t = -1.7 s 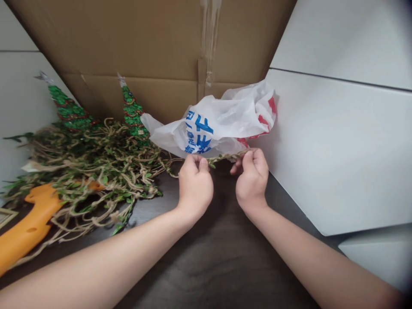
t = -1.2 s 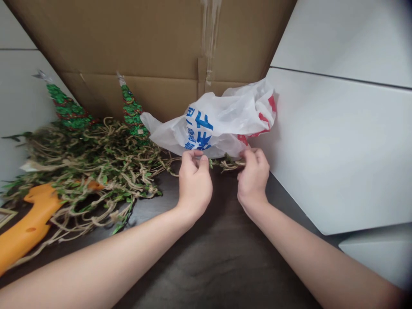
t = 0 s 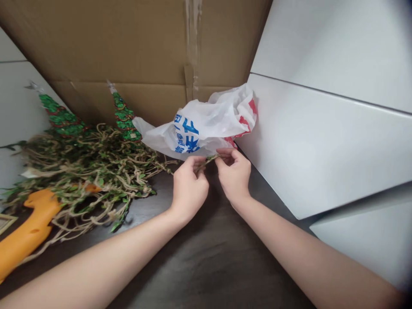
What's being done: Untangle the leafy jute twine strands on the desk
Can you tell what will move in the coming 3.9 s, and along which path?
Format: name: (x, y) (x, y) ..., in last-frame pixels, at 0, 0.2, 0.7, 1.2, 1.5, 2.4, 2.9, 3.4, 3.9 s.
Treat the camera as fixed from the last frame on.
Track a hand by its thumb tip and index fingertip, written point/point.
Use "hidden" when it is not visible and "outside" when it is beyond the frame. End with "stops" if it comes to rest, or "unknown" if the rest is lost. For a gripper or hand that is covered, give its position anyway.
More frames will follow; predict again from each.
leafy jute twine strand: (205, 164) (206, 167) (238, 199) (229, 213) (223, 216) (253, 211) (253, 209) (252, 207) (255, 213)
left hand: (202, 172)/(207, 161) (203, 175)/(210, 165) (245, 211)/(244, 189) (256, 259)/(264, 224) (257, 263)/(279, 229) (251, 218)/(252, 205) (252, 212)/(256, 215) (250, 213)/(251, 217) (250, 213)/(251, 220)
right hand: (217, 158)/(217, 153) (219, 158)/(218, 153) (252, 199)/(250, 187) (245, 236)/(250, 224) (248, 231)/(252, 218) (254, 217)/(254, 212) (256, 215)/(256, 209) (256, 215)/(254, 216) (257, 220)/(258, 224)

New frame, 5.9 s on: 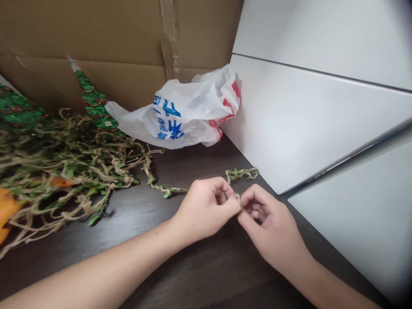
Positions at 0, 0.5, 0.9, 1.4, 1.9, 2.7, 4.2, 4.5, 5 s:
leafy jute twine strand: (237, 197) (237, 195) (237, 197) (230, 196) (223, 209) (228, 189) (240, 181) (241, 182) (240, 186)
left hand: (234, 201)/(234, 203) (232, 199)/(231, 202) (231, 193)/(231, 196) (227, 185)/(226, 191) (230, 184)/(225, 191) (221, 175)/(219, 181) (239, 190)/(239, 192) (241, 191)/(243, 192) (241, 194)/(249, 200)
right hand: (236, 208)/(242, 214) (239, 208)/(241, 217) (240, 212)/(242, 227) (234, 230)/(234, 248) (223, 270)/(221, 287) unknown

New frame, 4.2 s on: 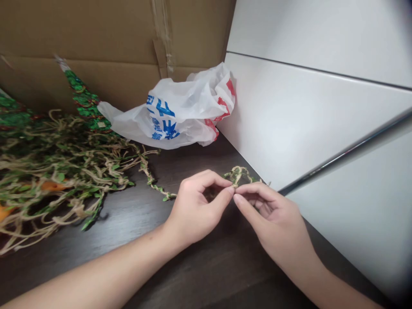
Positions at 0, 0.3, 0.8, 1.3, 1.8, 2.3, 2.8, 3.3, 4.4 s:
leafy jute twine strand: (236, 180) (237, 181) (236, 185) (236, 186) (238, 190) (237, 193) (236, 190) stops
left hand: (234, 189)/(235, 191) (237, 190)/(239, 191) (237, 193)/(245, 199) (234, 193)/(243, 200) (235, 199)/(241, 205) (233, 197)/(235, 202) (233, 195)/(234, 200) (233, 192)/(233, 197) (233, 186)/(231, 195)
right hand: (236, 195)/(235, 197) (238, 195)/(237, 193) (240, 195)/(244, 194) (242, 196)/(241, 201) (243, 199)/(243, 204) (242, 202)/(243, 205) (240, 198)/(239, 204) (241, 200)/(238, 205) (231, 202)/(233, 210)

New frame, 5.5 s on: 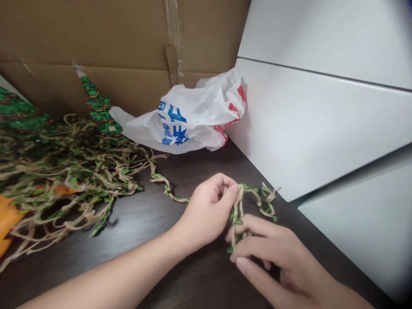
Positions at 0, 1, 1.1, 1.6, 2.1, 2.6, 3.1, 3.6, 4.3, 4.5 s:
leafy jute twine strand: (239, 204) (225, 206) (223, 216) (220, 198) (224, 170) (233, 202) (242, 189) (250, 196) stops
left hand: (241, 185)/(239, 195) (228, 171)/(225, 180) (224, 170)/(222, 178) unknown
right hand: (242, 252)/(249, 274) (230, 290)/(219, 297) (235, 281)/(227, 300) (260, 224)/(249, 213) (288, 219)/(259, 217) (267, 212)/(256, 211) (247, 212)/(245, 211) (253, 203)/(254, 210) (257, 207)/(256, 211) (257, 208)/(257, 215)

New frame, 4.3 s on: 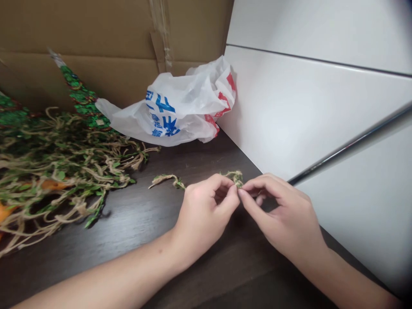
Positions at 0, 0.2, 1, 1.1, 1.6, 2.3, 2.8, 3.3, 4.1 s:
right hand: (245, 192)/(244, 195) (246, 193)/(245, 199) (244, 194)/(242, 199) (245, 193)/(243, 202) (245, 192)/(241, 194) (246, 192)/(244, 194) (244, 192)/(242, 196) (244, 197)/(243, 199) (238, 200)/(236, 210)

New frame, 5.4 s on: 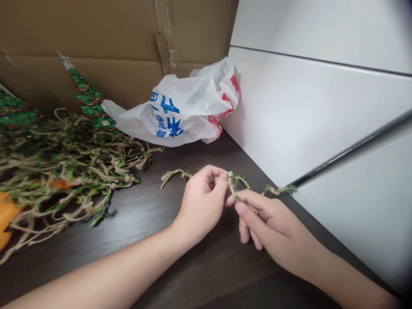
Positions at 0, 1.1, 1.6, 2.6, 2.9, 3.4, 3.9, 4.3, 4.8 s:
leafy jute twine strand: (233, 185) (227, 196) (241, 187) (231, 176) (229, 173) (245, 178) (243, 176) (243, 177) (239, 176)
left hand: (229, 173)/(228, 181) (221, 167)/(222, 173) (240, 181)/(241, 186) unknown
right hand: (236, 204)/(229, 216) (244, 247)/(261, 255) (229, 203)/(233, 211) (249, 188)/(243, 186) (238, 199)/(236, 186) (245, 187)/(250, 188) (252, 179)/(253, 175) (249, 180)/(252, 173) (245, 191)/(244, 190)

